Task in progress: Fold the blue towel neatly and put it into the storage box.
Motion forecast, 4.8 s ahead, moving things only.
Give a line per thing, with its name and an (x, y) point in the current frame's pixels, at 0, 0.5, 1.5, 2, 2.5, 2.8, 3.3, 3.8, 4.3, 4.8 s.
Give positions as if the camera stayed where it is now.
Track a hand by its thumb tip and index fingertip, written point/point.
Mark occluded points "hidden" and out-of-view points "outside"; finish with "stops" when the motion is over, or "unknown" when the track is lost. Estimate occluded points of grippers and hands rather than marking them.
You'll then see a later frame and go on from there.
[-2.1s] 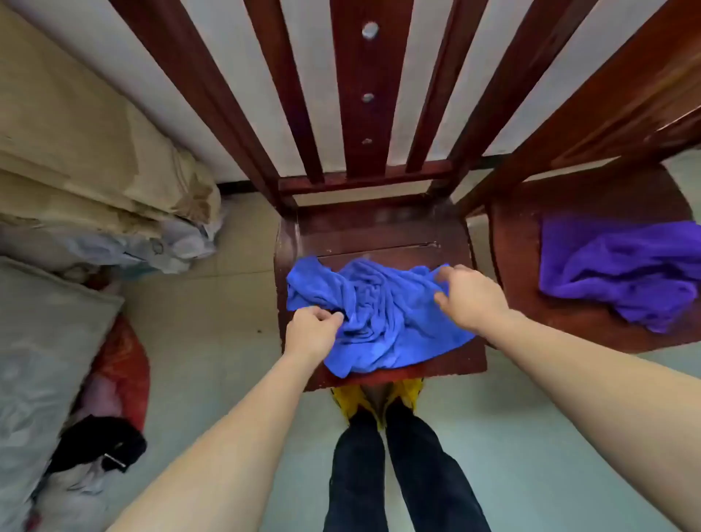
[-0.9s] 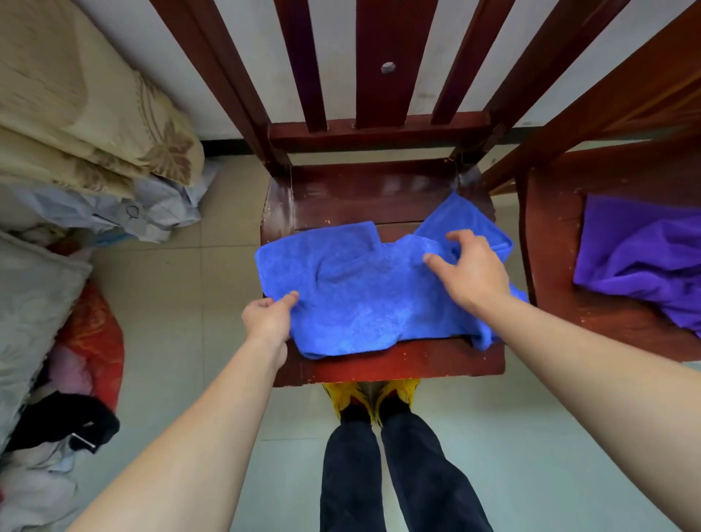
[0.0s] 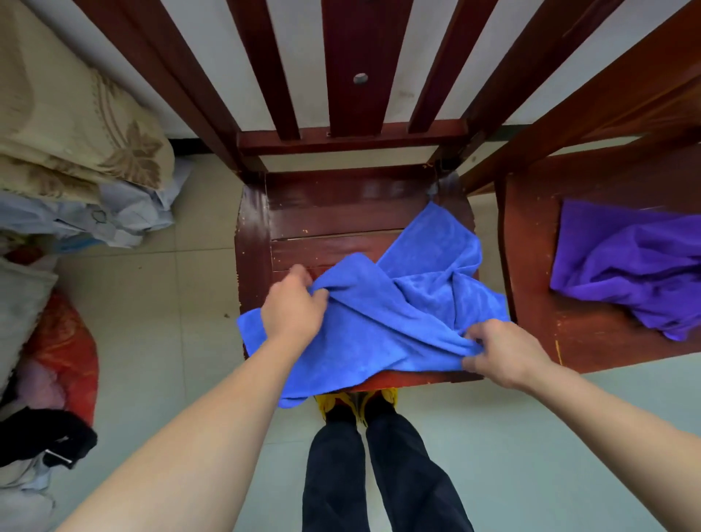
blue towel: (381, 318) (341, 274) (359, 247) (376, 277) (380, 291) (377, 287) (355, 292) (337, 305) (346, 302) (361, 280)
left hand: (315, 287)/(308, 288) (240, 263)/(210, 244) (308, 251)/(302, 246) (389, 337)/(383, 337) (302, 285)/(280, 279) (286, 235)/(282, 239) (330, 320)/(325, 341) (254, 287)/(253, 310) (261, 243)/(252, 238) (263, 194)/(247, 193)
right hand: (464, 362)/(472, 355) (409, 241)/(424, 219) (466, 239)/(494, 235) (529, 233)/(537, 235) (453, 287)/(467, 274) (424, 344)/(433, 350) (429, 291)/(444, 270) (396, 279)/(409, 265) (419, 230)/(420, 235) (442, 184)/(452, 174)

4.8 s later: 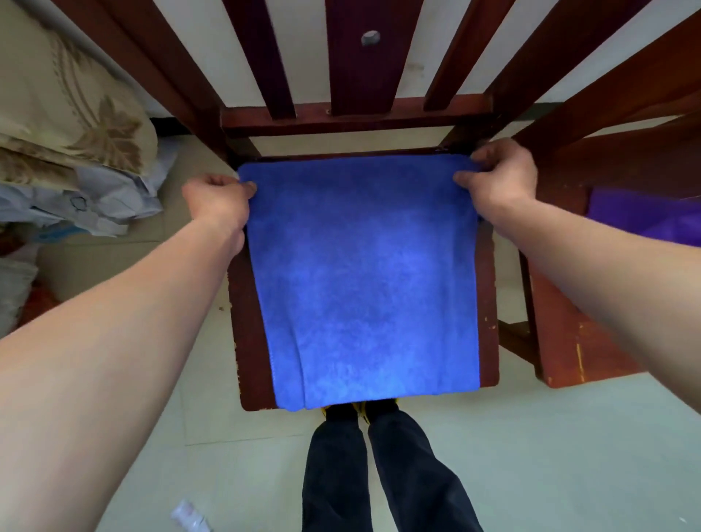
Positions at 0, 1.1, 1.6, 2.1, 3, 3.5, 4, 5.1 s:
blue towel: (365, 280) (371, 294) (368, 286) (375, 275) (382, 312) (393, 524) outside (394, 369)
left hand: (253, 182)/(234, 181) (249, 260)/(230, 268) (292, 380)/(275, 395) (254, 255)/(220, 256) (253, 420)/(252, 434) outside outside (192, 293)/(201, 287)
right hand: (458, 171)/(470, 158) (496, 232)/(511, 229) (461, 363)/(480, 374) (500, 230)/(506, 245) (517, 371)/(529, 382) outside outside (577, 263)/(566, 265)

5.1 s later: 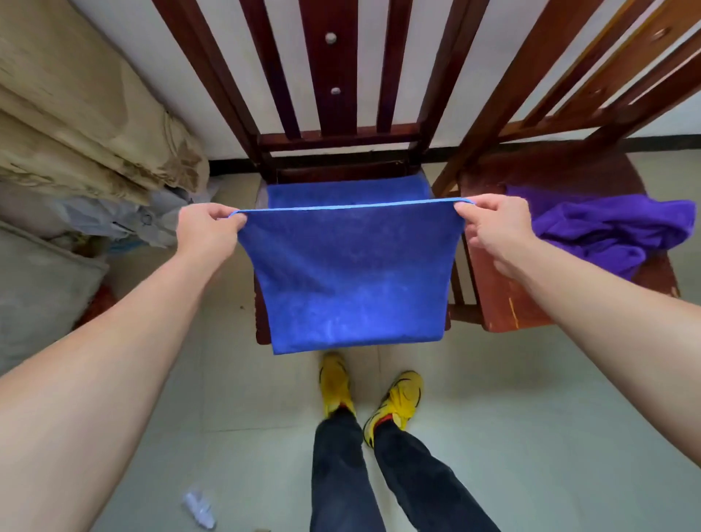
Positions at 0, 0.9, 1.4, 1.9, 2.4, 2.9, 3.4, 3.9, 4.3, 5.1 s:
blue towel: (353, 269) (351, 256) (351, 259) (350, 262) (358, 299) (355, 262) (354, 254) (352, 252) (355, 256) (355, 263)
left hand: (240, 213)/(244, 212) (280, 179)/(271, 180) (288, 318)/(279, 324) (281, 348)/(269, 360) (276, 383)/(268, 383) (249, 272)/(251, 272) (271, 220)/(277, 220) (291, 236)/(288, 233) (292, 304)/(279, 309) (358, 295)/(353, 232)
right hand: (457, 204)/(453, 207) (422, 174)/(434, 183) (425, 304)/(438, 308) (429, 342)/(434, 348) (465, 357)/(477, 354) (466, 252)/(459, 249) (436, 206)/(430, 206) (402, 212)/(398, 211) (428, 274)/(440, 280) (407, 254)/(415, 254)

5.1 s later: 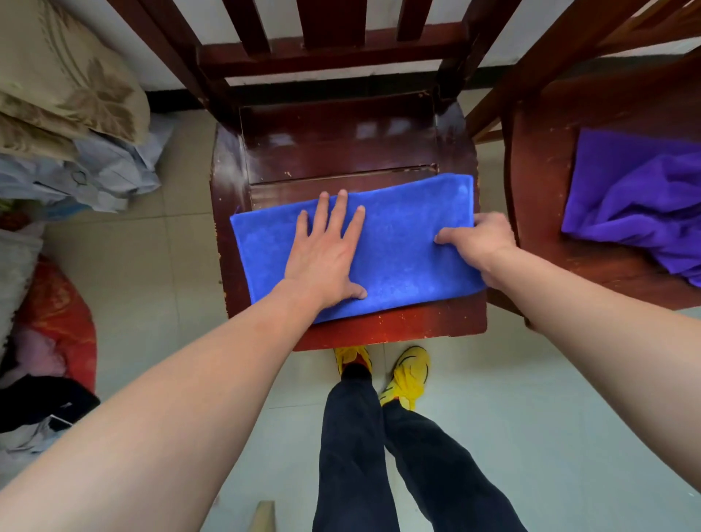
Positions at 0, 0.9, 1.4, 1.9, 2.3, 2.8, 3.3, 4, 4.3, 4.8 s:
blue towel: (361, 247) (312, 261) (308, 260) (317, 257) (323, 257) (341, 248) (339, 266) (334, 257) (328, 257) (332, 263)
left hand: (367, 293)/(357, 204) (196, 292)/(187, 275) (269, 278)/(267, 251) (305, 290)/(278, 211) (305, 265)/(291, 216) (325, 164)/(319, 206) (298, 244)/(287, 220) (282, 253)/(307, 225) (286, 252)/(280, 232) (309, 245)/(332, 188)
right hand: (434, 234)/(444, 233) (304, 267)/(303, 238) (333, 218)/(320, 206) (354, 241)/(351, 246) (376, 267)/(390, 260) (387, 269)/(396, 251) (371, 324)/(376, 303) (342, 299)/(351, 279) (321, 274)/(324, 260) (348, 285)/(374, 246)

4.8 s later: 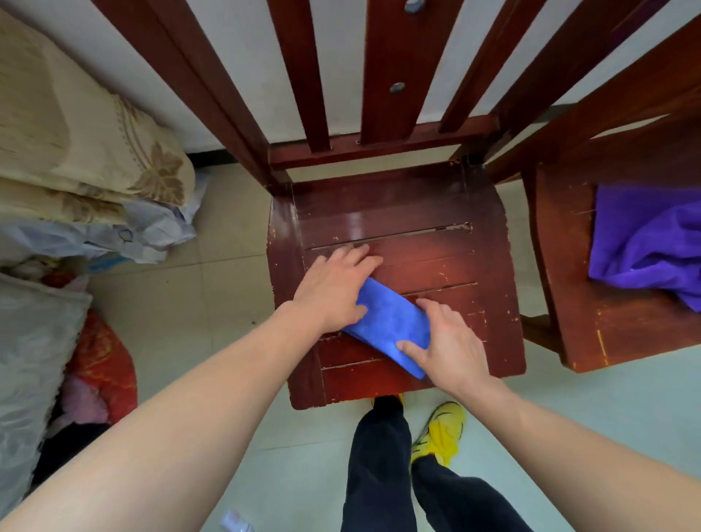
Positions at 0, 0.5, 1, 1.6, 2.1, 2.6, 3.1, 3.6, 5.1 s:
blue towel: (383, 320) (457, 414) outside hidden hidden hidden hidden hidden outside
left hand: (363, 306)/(380, 253) (412, 406)/(424, 386) outside unknown
right hand: (399, 340)/(418, 301) (493, 446)/(501, 418) outside unknown

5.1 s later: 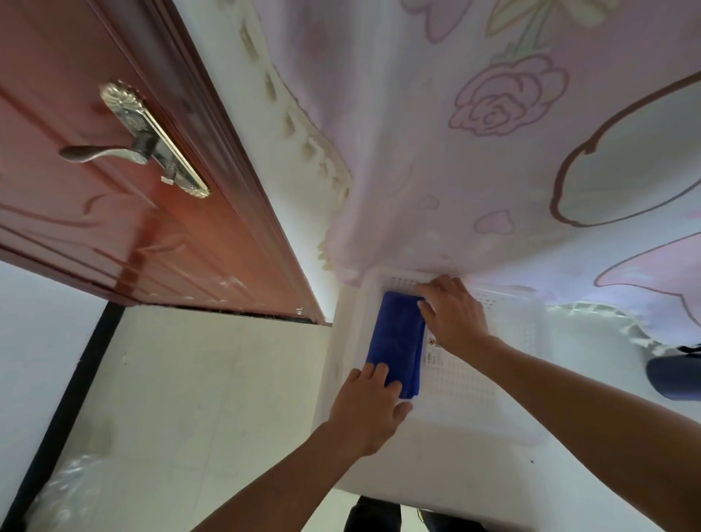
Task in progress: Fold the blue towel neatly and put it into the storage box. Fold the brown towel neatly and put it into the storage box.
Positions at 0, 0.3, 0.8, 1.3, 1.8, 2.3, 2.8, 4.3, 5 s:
left hand: (407, 396)/(394, 384) (420, 406)/(399, 381) (393, 442)/(384, 427) outside unknown
right hand: (421, 299)/(417, 286) (414, 322)/(396, 305) (416, 300)/(398, 292) outside unknown

